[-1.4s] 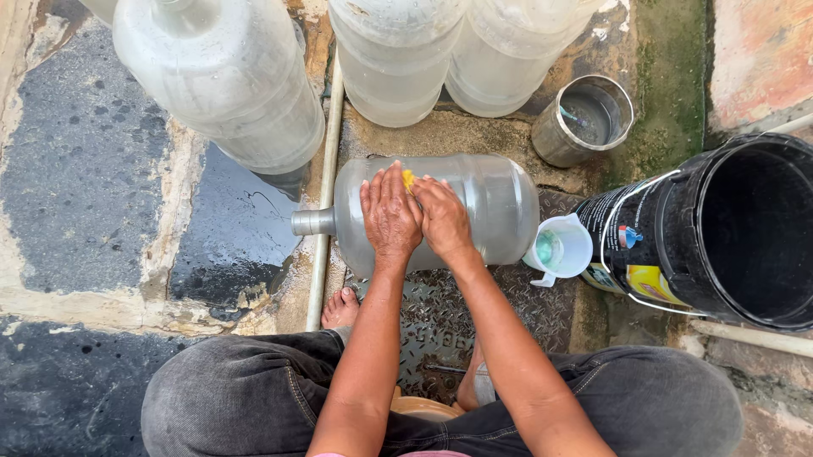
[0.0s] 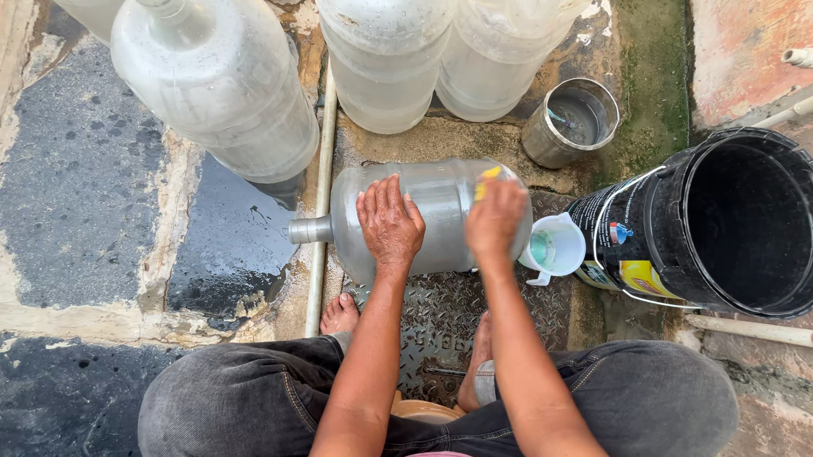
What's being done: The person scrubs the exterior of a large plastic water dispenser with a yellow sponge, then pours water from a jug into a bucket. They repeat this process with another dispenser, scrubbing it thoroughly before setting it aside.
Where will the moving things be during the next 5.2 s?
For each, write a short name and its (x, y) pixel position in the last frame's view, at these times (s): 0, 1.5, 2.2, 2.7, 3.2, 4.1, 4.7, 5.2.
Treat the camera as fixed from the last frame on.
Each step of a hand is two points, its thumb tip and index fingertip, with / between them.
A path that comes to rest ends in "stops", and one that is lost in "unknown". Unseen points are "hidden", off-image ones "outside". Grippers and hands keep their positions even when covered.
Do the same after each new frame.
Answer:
clear water dispenser bottle with blue tap: (427, 220) (414, 227) (417, 214) (442, 216) (484, 176) (470, 192) (460, 184) (448, 189)
yellow sponge: (486, 182) (525, 212) (522, 197) (519, 185) (539, 222) (487, 194) (528, 183) (478, 231)
left hand: (405, 198)/(391, 175) (309, 220)/(315, 226) (319, 182)/(306, 171) (384, 179)/(356, 162) (510, 171)/(484, 128) (505, 157)/(486, 117) (493, 150)/(477, 118) (514, 159)/(478, 128)
right hand: (478, 199)/(480, 177) (520, 203)/(524, 211) (509, 186)/(515, 177) (512, 180)/(502, 169) (536, 225)/(543, 220) (499, 166)/(499, 169) (537, 181)/(539, 170) (470, 237)/(497, 203)

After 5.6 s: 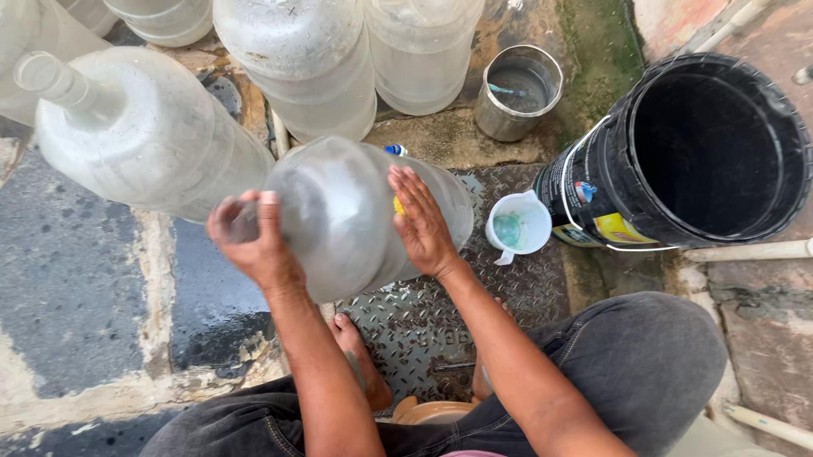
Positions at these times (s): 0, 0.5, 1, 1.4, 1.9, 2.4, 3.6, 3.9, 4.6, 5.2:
clear water dispenser bottle with blue tap: (362, 218) (357, 238) (355, 246) (349, 225) (336, 202) (411, 125) (347, 100) (332, 114) (324, 113) (319, 165)
yellow sponge: (399, 204) (336, 223) (332, 221) (490, 194) (516, 177) (632, 73) hidden hidden (548, 251) (577, 225)
small white plastic jug: (518, 225) (518, 225) (518, 225) (518, 225) (518, 225) (518, 225) (518, 225) (518, 225) (518, 225) (541, 203)
left hand: (271, 206)/(236, 202) (244, 247)/(212, 241) (229, 257)/(201, 244) (210, 251)/(169, 239) (134, 258)/(80, 246) (252, 252)/(240, 231) (414, 216)/(397, 195) (414, 218)/(396, 199) (404, 210)/(378, 193) (227, 219)/(239, 166)
right hand: (406, 221)/(402, 184) (346, 259)/(346, 207) (342, 260)/(351, 205) (486, 180)/(473, 193) (503, 186)/(481, 178) (621, 61)/(601, 78) (403, 208)/(392, 214) (398, 190)/(386, 203) (531, 232)/(549, 252) (570, 218)/(573, 205)

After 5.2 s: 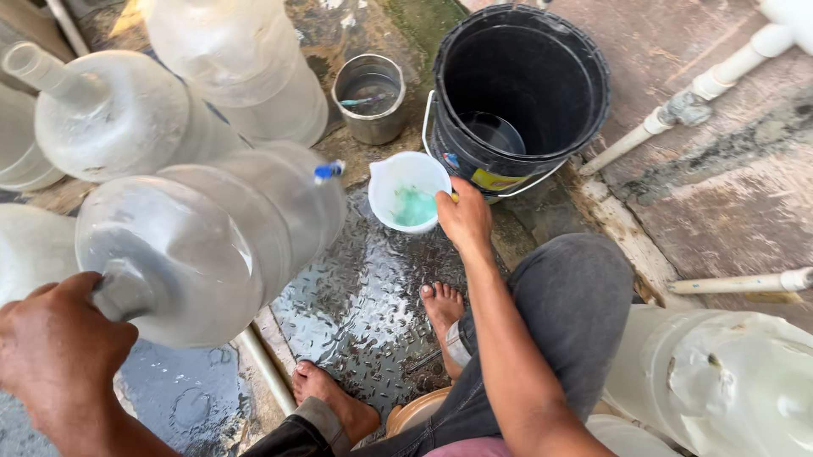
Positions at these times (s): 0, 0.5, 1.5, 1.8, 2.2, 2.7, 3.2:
clear water dispenser bottle with blue tap: (213, 241) (248, 228) stops
yellow sponge: (453, 198) (623, 81) hidden hidden hidden (601, 129) hidden
small white plastic jug: (409, 193) (561, 71) (518, 124) (530, 168) (513, 181) (550, 89) (400, 172)
black bucket with yellow label: (517, 102) (517, 102) (527, 142) (553, 157) (570, 169) (510, 139) (533, 107)
left hand: (100, 341)/(91, 288) (368, 207)/(332, 144) (487, 206)/(460, 178) (497, 226)/(459, 179) (510, 218)/(473, 177) (489, 159)/(446, 144) (317, 289)/(308, 273)
right hand: (442, 195)/(444, 181) (602, 84)/(597, 60) (498, 161)/(494, 156) (500, 193)/(498, 188) (517, 173)/(516, 162) (590, 110)/(592, 71) (433, 178)/(430, 153)

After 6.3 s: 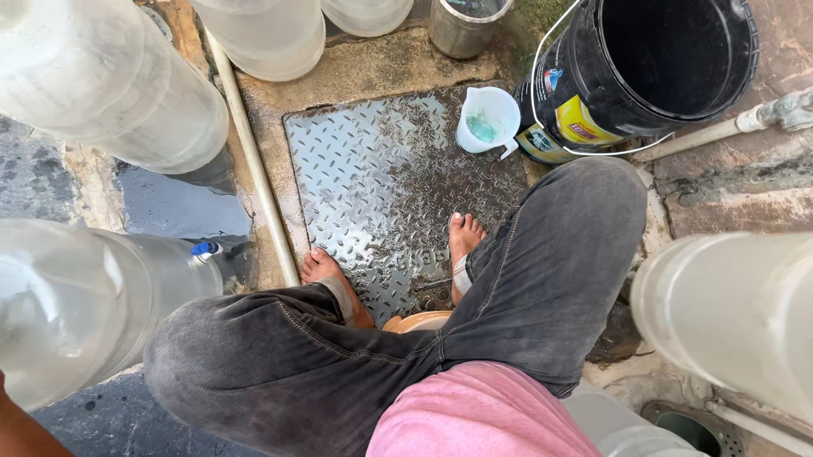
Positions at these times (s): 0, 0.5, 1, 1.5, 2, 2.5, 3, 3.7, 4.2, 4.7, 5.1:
dented whitish water dispenser bottle: (734, 317) (632, 20) (366, 91) (423, 51) (362, 37) (343, 38) (335, 51) (369, 24) (370, 26) (369, 71) (327, 135)
yellow sponge: hidden hidden outside (511, 2) (511, 128) outside outside (463, 109) (458, 62) (423, 14) (385, 74)
small white plastic jug: (489, 121) (489, 121) (489, 121) (480, 120) (476, 120) outside outside (451, 138) stops
right hand: (738, 164)/(766, 162) (562, 29)/outside outside outside/(521, 0) (487, 131)/(512, 125) outside outside (459, 117)/(467, 122) (449, 72)/(450, 58) (424, 14)/(412, 2) (360, 95)/(368, 70)

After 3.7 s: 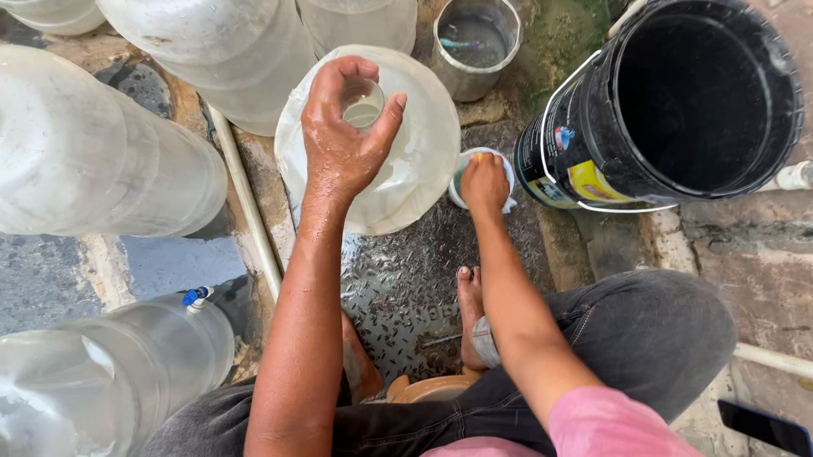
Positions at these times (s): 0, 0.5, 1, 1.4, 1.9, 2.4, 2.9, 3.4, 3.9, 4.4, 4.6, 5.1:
dented whitish water dispenser bottle: (371, 142) (371, 138) (374, 176) (329, 216) (363, 182) (352, 196) (359, 164) (356, 183) (360, 204) (351, 196) (349, 197) (347, 202)
yellow sponge: (479, 157) (474, 129) (433, 97) (391, 147) (370, 153) (349, 159) (327, 166) (317, 175) (269, 203) (278, 181) (351, 166) (291, 169)
small white plastic jug: (480, 179) (480, 179) (480, 179) (480, 179) (480, 179) (480, 179) (480, 179) (497, 180) (489, 200) stops
left hand: (400, 98)/(370, 72) (404, 84)/(362, 55) (387, 167)/(365, 133) (199, 270)/(183, 270) (275, 261)/(266, 264) (248, 264)/(222, 279) (359, 173)/(325, 149) (346, 187)/(317, 157) (284, 200)/(253, 192) (293, 188)/(259, 172) (373, 181)/(332, 157) (336, 178)/(284, 166)
right hand: (475, 167)/(484, 171) (464, 140)/(465, 124) (434, 101)/(420, 80) (364, 174)/(373, 140) (330, 205)/(341, 159) (346, 184)/(358, 137) (479, 151)/(499, 136) (505, 166)/(528, 161) (437, 166)/(464, 152) (438, 191)/(464, 176) (436, 195)/(463, 180) (438, 213)/(467, 193)

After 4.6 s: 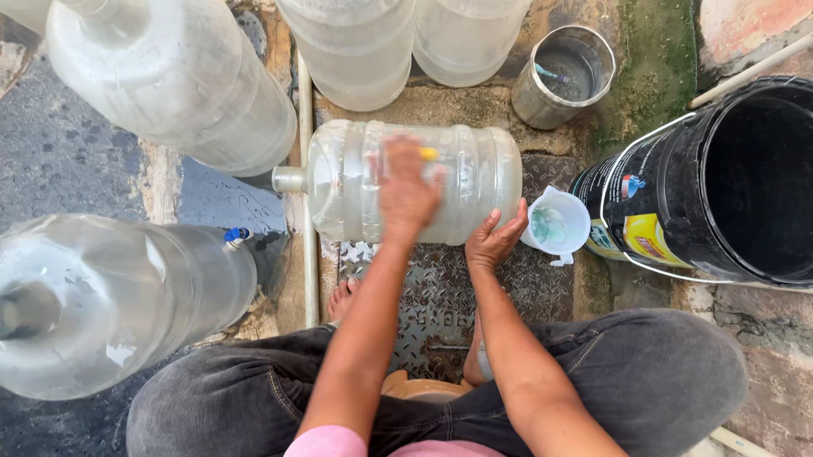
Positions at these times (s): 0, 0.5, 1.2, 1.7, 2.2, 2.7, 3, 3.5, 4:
dented whitish water dispenser bottle: (413, 182) (410, 186) (398, 182) (408, 194) (405, 191) (396, 187) (381, 178) (393, 175) (410, 188)
yellow sponge: (427, 154) (372, 139) (348, 163) (319, 158) (369, 156) (353, 174) (429, 147) (309, 136) (367, 151)
left hand: (442, 173)/(412, 140) (410, 160)/(366, 134) (372, 176)/(330, 155) (354, 167)/(312, 153) (406, 176)/(363, 152) (386, 188)/(340, 169) (463, 189)/(423, 153) (348, 158)/(311, 139) (402, 176)/(368, 154)
right hand: (494, 205)/(523, 199) (490, 223)/(522, 213) (492, 194)/(522, 182) (494, 175)/(522, 167) (503, 194)/(520, 181) (497, 191)/(512, 178) (476, 214)/(493, 199) (489, 201)/(502, 193) (494, 211)/(516, 202)

